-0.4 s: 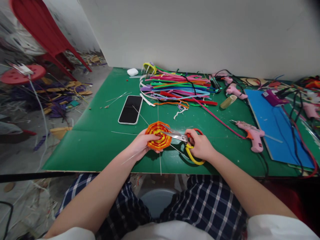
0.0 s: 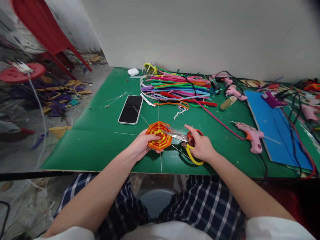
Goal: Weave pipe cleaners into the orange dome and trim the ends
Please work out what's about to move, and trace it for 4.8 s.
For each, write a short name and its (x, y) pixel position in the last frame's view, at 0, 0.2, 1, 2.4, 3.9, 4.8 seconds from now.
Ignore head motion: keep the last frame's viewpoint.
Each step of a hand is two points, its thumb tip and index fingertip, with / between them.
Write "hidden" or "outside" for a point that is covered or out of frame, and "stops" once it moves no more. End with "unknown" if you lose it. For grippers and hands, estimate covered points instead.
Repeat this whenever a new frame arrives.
right hand: (186, 145)/(185, 127) (188, 144)/(184, 129) (185, 144)/(184, 133) (191, 142)/(186, 134) (192, 144)/(187, 134) (189, 142)/(186, 133)

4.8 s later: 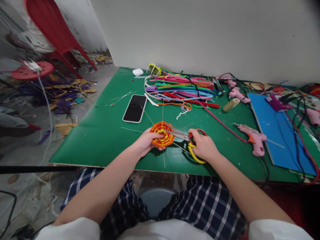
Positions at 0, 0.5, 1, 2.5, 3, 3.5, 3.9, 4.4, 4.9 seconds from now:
right hand: (191, 142)/(188, 133) (187, 144)/(189, 127) (187, 142)/(191, 128) (182, 146)/(186, 134) (185, 141)/(185, 129) (189, 140)/(184, 125) (190, 138)/(184, 123) (184, 141)/(185, 124) (184, 143)/(189, 119)

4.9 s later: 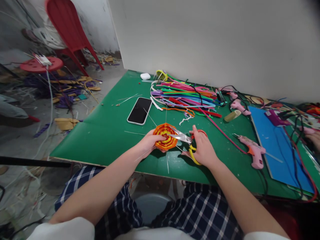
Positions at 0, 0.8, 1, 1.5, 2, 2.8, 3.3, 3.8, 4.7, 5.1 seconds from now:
right hand: (186, 149)/(193, 126) (186, 147)/(194, 127) (187, 145)/(192, 129) (191, 144)/(189, 132) (192, 144)/(189, 135) (193, 144)/(189, 127) (192, 144)/(188, 126) (192, 143)/(191, 127) (200, 142)/(197, 138) (196, 147)/(194, 145)

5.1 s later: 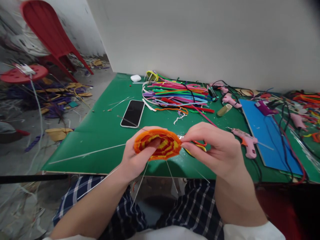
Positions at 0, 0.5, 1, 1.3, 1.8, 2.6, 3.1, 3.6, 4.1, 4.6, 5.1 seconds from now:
orange and yellow woven pipe cleaner dome: (158, 143) (163, 142) (164, 136) (169, 133) (173, 132) (169, 143) (160, 130) (166, 122) (166, 128) (167, 128) (169, 125)
left hand: (158, 140)/(162, 132) (161, 142)/(166, 131) (164, 134)/(168, 127) (168, 137)/(168, 125) (146, 121)/(149, 114) (170, 132)/(177, 126) (156, 125)/(161, 124) (162, 118)/(164, 114) (163, 118)/(167, 119) (163, 118)/(168, 116) (163, 119)/(168, 111)
right hand: (186, 146)/(183, 144) (187, 138)/(183, 137) (178, 133)/(177, 134) (179, 130)/(182, 136) (182, 129)/(185, 136) (173, 134)/(179, 139) (184, 128)/(184, 131) (190, 127)/(185, 126) (174, 130)/(173, 136) (172, 128)/(171, 133) (175, 123)/(176, 131)

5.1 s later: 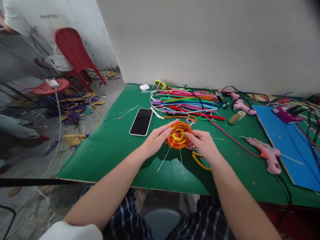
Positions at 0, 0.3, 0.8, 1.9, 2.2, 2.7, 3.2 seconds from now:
left hand: (172, 129)/(177, 120) (172, 129)/(177, 120) (172, 129)/(178, 120) (170, 132)/(176, 123) (170, 132)/(175, 129) (169, 132)/(164, 142) (171, 135)/(164, 145)

